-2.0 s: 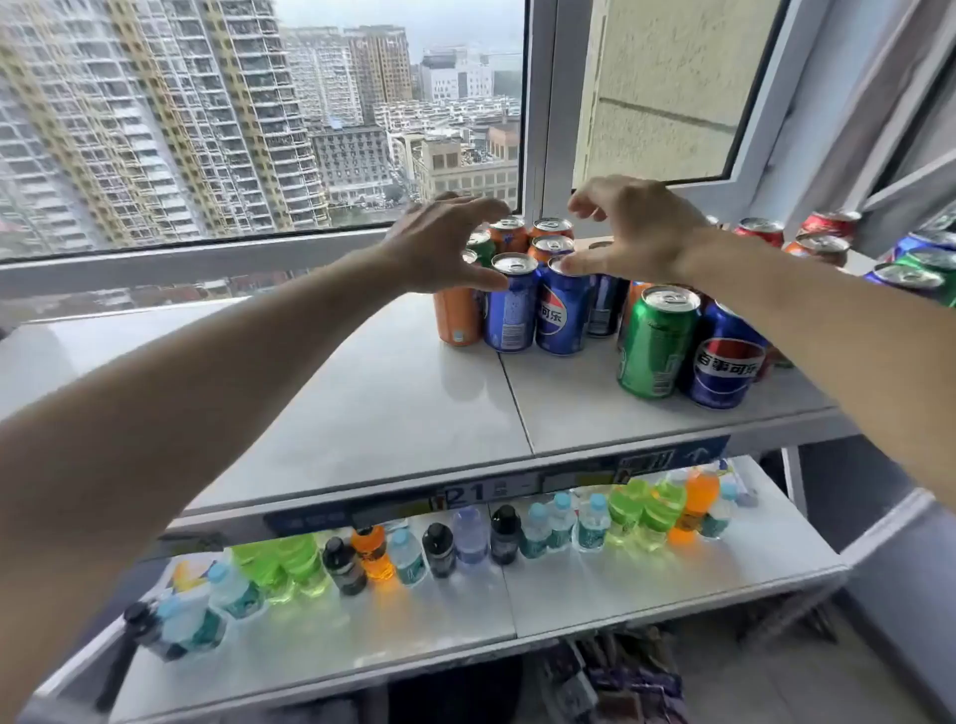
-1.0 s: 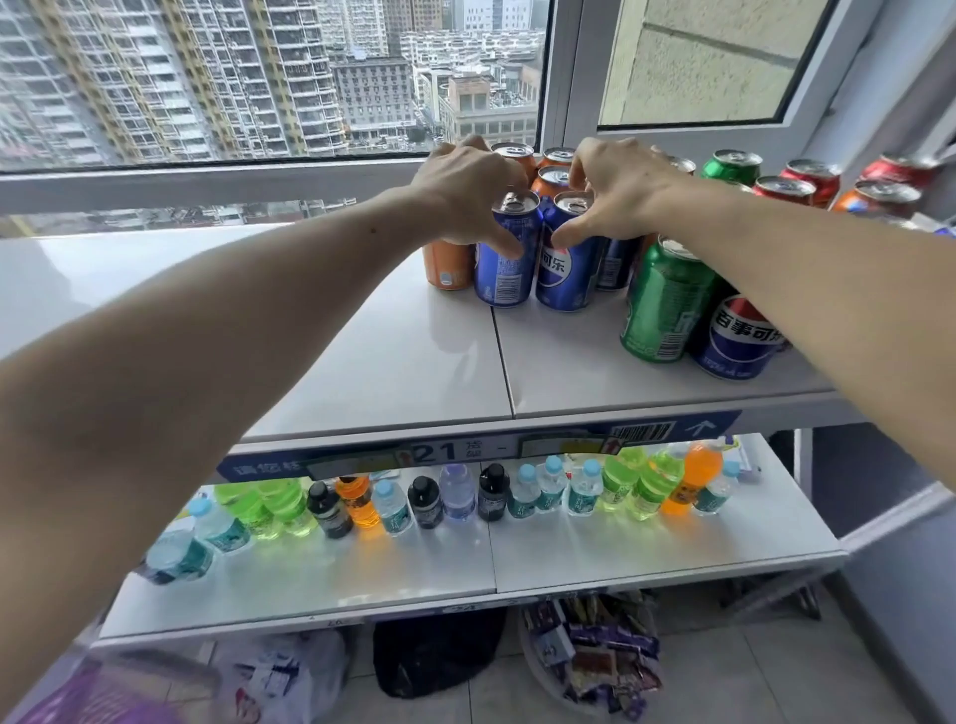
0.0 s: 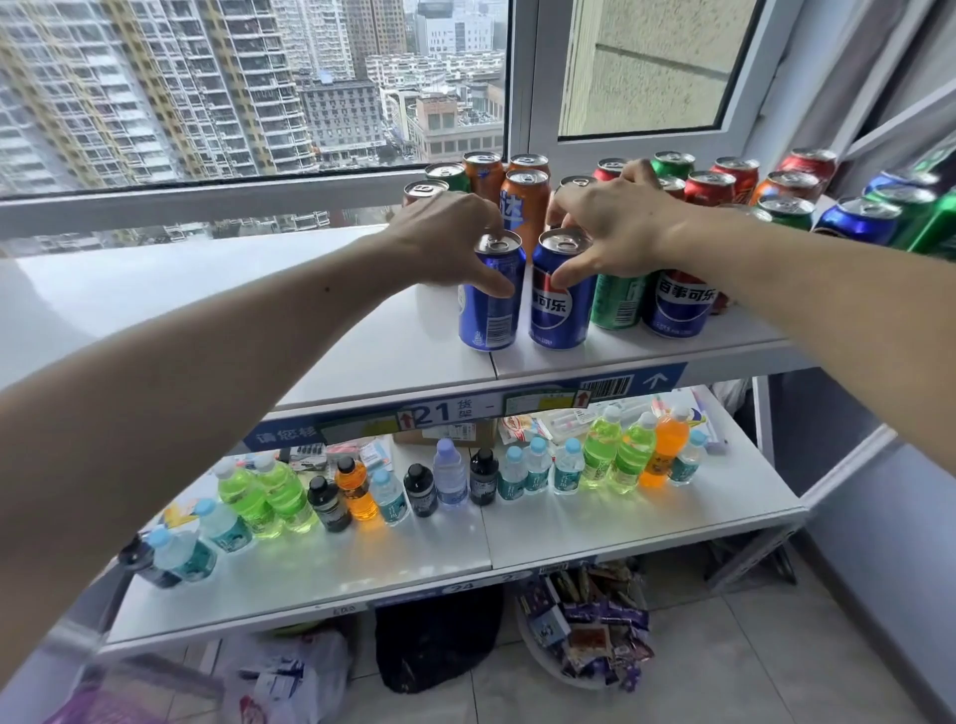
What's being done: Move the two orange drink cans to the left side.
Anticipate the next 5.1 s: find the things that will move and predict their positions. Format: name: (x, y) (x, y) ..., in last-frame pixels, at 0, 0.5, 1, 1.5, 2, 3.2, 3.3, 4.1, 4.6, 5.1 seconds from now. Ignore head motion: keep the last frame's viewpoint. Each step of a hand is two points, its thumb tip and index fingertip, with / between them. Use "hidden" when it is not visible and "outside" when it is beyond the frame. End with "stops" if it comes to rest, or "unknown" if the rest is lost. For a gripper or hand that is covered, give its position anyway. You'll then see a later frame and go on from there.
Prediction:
orange Fanta can: (424, 196) (424, 196) (424, 196) (424, 203) (423, 204) outside outside outside (249, 327) (270, 327)
orange Fanta can: (524, 206) (524, 206) (524, 206) (514, 204) (513, 206) (159, 291) (142, 304) (189, 316) (369, 308) (371, 310)
left hand: (514, 292)/(498, 238) (475, 295)/(474, 206) (435, 217)/(423, 159) (447, 227)/(422, 186) (456, 241)/(435, 215) (70, 325)/(58, 288) (56, 336)/(46, 297) (118, 339)/(113, 304) (326, 323)/(310, 293) (329, 330)/(308, 297)
right hand: (543, 280)/(555, 221) (531, 249)/(553, 208) (516, 191)/(527, 154) (507, 217)/(532, 168) (495, 223)/(539, 183) (155, 290)/(207, 232) (132, 303)/(193, 243) (167, 324)/(237, 250) (348, 316)/(386, 251) (352, 322)/(381, 261)

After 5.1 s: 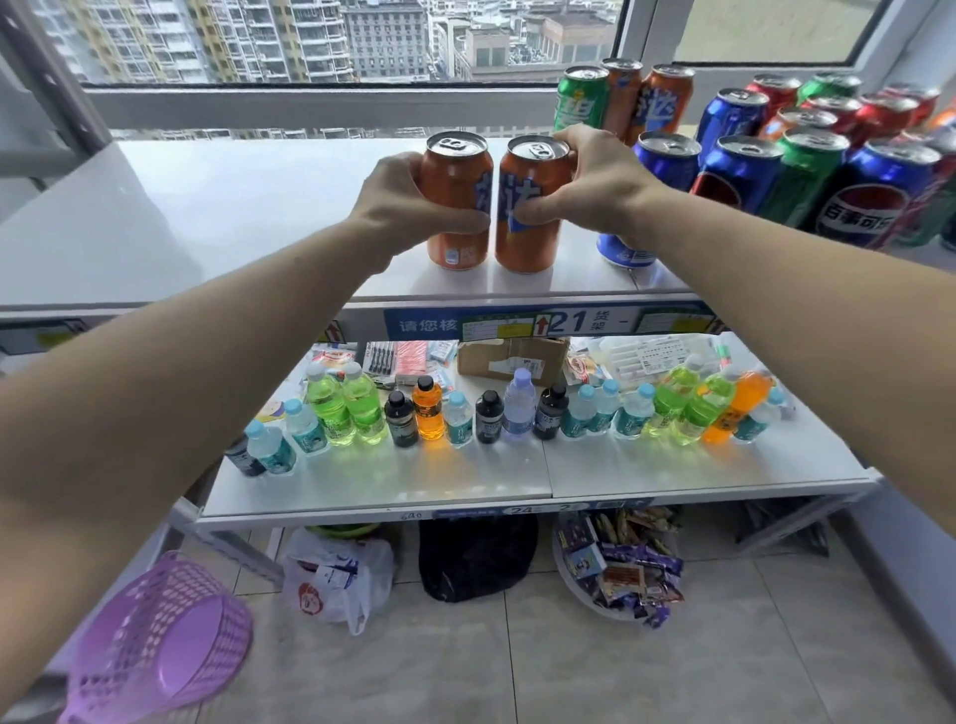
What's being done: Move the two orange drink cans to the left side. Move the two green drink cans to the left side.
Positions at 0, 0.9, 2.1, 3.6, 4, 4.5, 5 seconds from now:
green Sprite can: (580, 102) (580, 102) (590, 119) (547, 140) (546, 128) outside (185, 75)
green Sprite can: (801, 179) (801, 179) (804, 186) (630, 127) (624, 119) outside (320, 45)
left hand: (493, 219)/(462, 188) (604, 270)/(551, 242) (648, 102)/(584, 58) (544, 148)/(549, 103) (547, 142)/(545, 101) outside (232, 101)/(171, 26)
right hand: (513, 214)/(538, 157) (710, 296)/(743, 225) (797, 189)/(812, 152) (622, 139)/(624, 98) (616, 153)/(613, 126) (537, 12)/outside (299, 67)/(348, 11)

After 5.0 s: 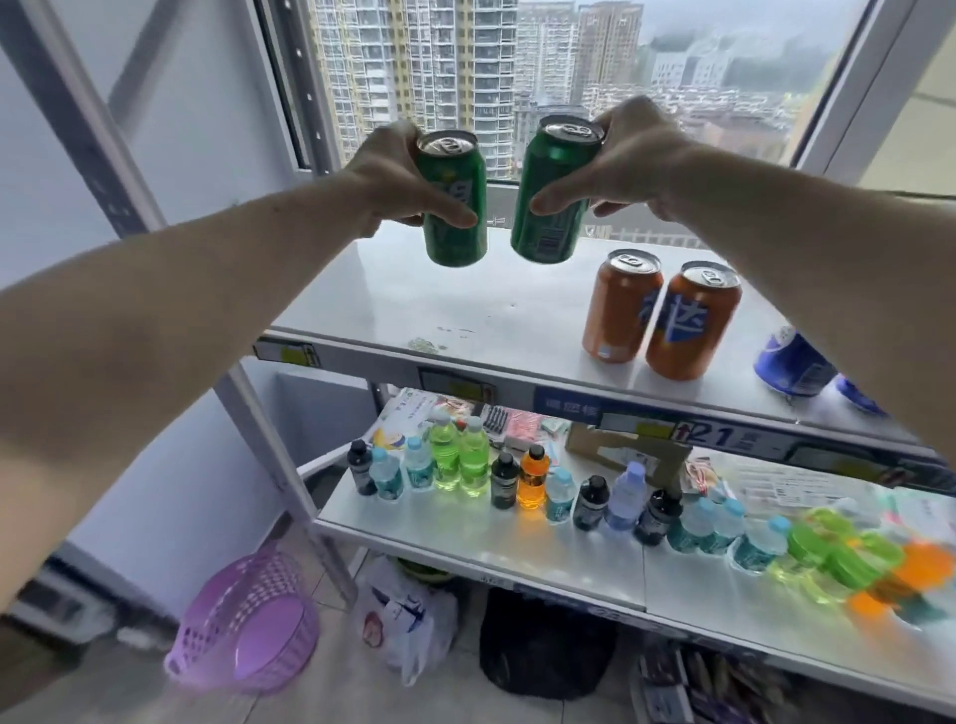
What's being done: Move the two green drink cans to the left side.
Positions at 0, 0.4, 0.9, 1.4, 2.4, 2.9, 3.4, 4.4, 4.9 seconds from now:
green Sprite can: (453, 200) (401, 253) (304, 252) (267, 258) (277, 294) stops
green Sprite can: (554, 190) (477, 261) (367, 262) (313, 263) (319, 282) stops
left hand: (476, 218)/(444, 163) (406, 272)/(396, 223) (312, 265)/(298, 224) (271, 273)/(263, 235) (392, 213)/(402, 172) (815, 265)/(824, 219) outside outside outside
right hand: (531, 201)/(570, 158) (452, 274)/(488, 249) (329, 272)/(386, 251) (288, 275)/(325, 255) (488, 291)/(518, 265) outside outside outside outside

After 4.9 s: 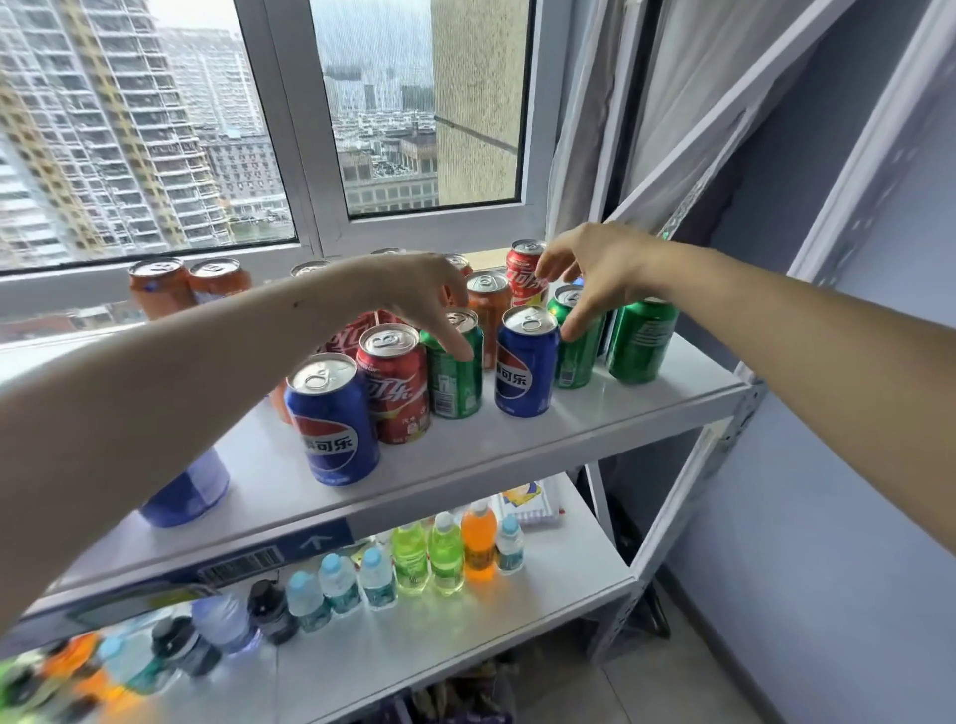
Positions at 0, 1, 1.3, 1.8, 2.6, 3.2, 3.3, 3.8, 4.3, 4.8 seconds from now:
green Sprite can: (454, 366) (427, 270) (245, 221) outside outside outside outside outside outside hidden
green Sprite can: (574, 337) (558, 225) (384, 197) outside outside outside outside outside outside hidden
left hand: (471, 356)/(467, 308) (431, 273)/(434, 213) (245, 235)/(243, 153) outside outside outside outside outside outside outside
right hand: (559, 343)/(538, 280) (566, 243)/(545, 166) (405, 215)/(377, 121) outside outside outside outside outside outside outside

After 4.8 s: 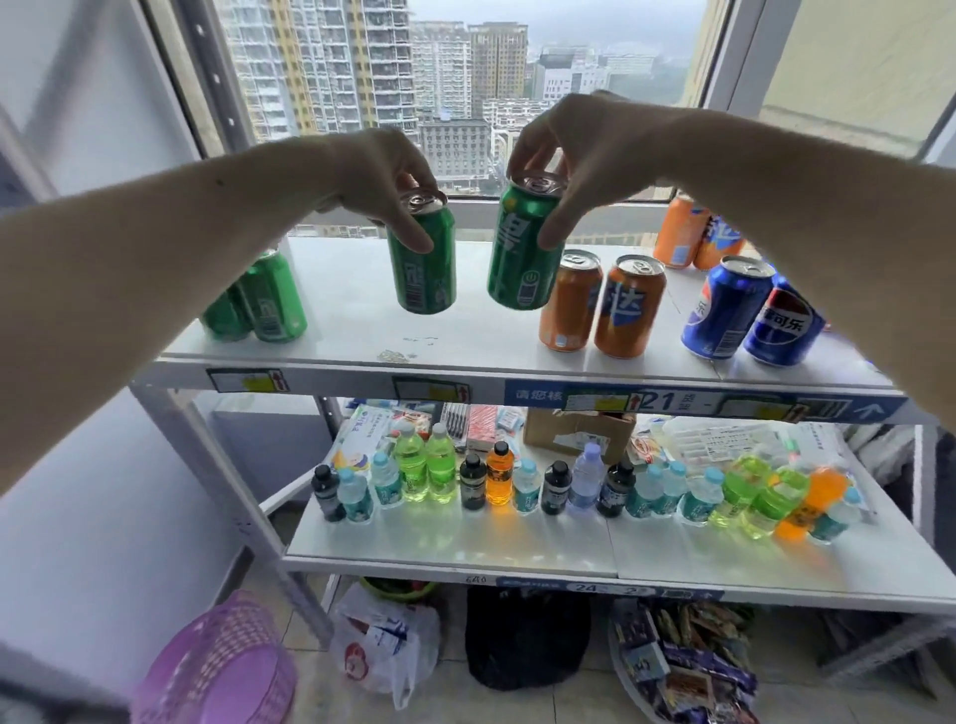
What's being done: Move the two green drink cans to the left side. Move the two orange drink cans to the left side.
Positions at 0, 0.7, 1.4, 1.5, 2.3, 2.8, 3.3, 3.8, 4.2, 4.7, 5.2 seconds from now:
green Sprite can: (423, 254) (221, 169) (221, 229) (222, 228) (220, 225) hidden hidden hidden hidden hidden hidden
green Sprite can: (527, 243) (339, 208) (300, 237) stops
orange Fanta can: (680, 233) (680, 233) (680, 233) (680, 233) (680, 233) (680, 233) (680, 233) (684, 230) (672, 226) (587, 226) (561, 239)
orange Fanta can: (719, 242) (719, 242) (719, 242) (719, 242) (719, 242) (719, 242) (719, 242) (724, 237) (724, 235) (653, 236) (620, 247)
left hand: (426, 252)/(436, 204) (256, 174)/(267, 132) (258, 245)/(247, 227) (259, 245)/(248, 228) unknown
right hand: (542, 247)/(515, 186) (338, 213)/(327, 165) (306, 251)/(284, 214) (303, 253)/(279, 216) (440, 211)/(444, 175) (749, 202)/(752, 162) (750, 214)/(748, 176) (726, 235)/(727, 196) (724, 231)/(725, 200) (656, 230)/(646, 195) (625, 257)/(602, 222)

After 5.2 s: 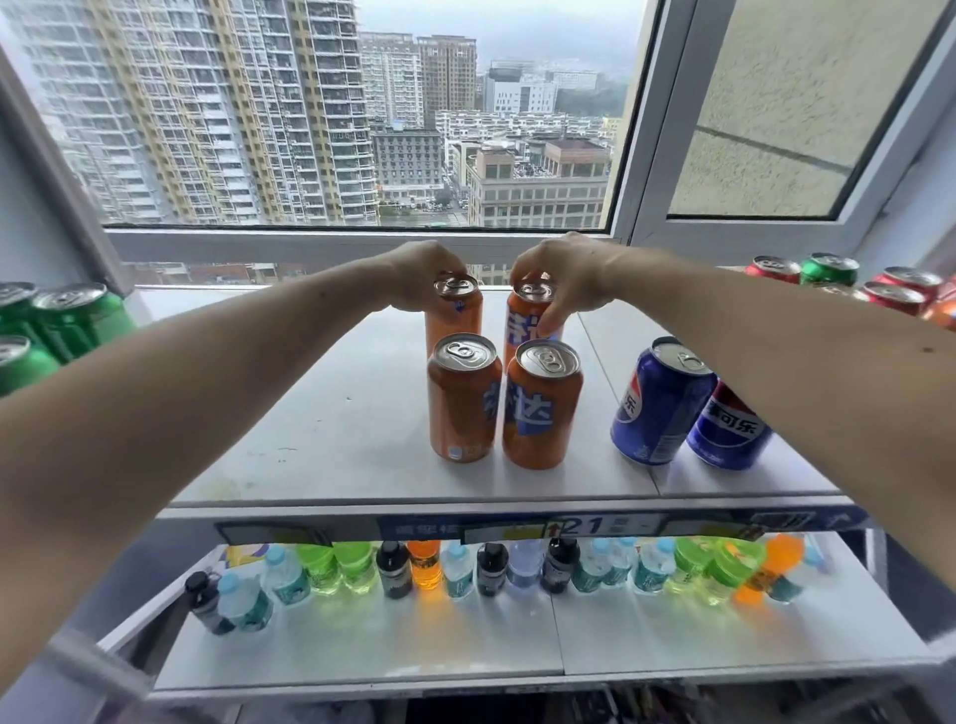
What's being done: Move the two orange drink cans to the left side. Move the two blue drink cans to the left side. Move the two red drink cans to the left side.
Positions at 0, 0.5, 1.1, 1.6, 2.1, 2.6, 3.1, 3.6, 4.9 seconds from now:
orange Fanta can: (454, 312) (455, 314) (531, 329) (531, 329) (531, 329) (531, 329) (531, 329) (531, 329) hidden
orange Fanta can: (532, 316) (532, 319) (555, 335) (555, 335) (555, 335) (555, 335) (555, 335) (555, 335) hidden
blue Pepsi can: (730, 317) (730, 317) (730, 317) (738, 314) (713, 303) (627, 263) (615, 327) (606, 332) (735, 350)
blue Pepsi can: (883, 418) (883, 418) (883, 418) (883, 418) (883, 415) (801, 281) (705, 337) (714, 340) hidden
left hand: (457, 322)/(461, 285) (464, 317)/(472, 264) (734, 225)/(716, 189) (737, 339)/(738, 282) (720, 314)/(710, 271) (635, 269)/(624, 217) (636, 346)/(612, 289) (644, 341)/(625, 283) (873, 334)/(835, 289)
right hand: (538, 330)/(511, 283) (541, 333)/(517, 267) (892, 229)/(899, 208) (889, 403)/(892, 331) (867, 417)/(874, 350) (786, 282)/(806, 215) (691, 346)/(691, 289) (700, 332)/(704, 275) (916, 389)/(911, 334)

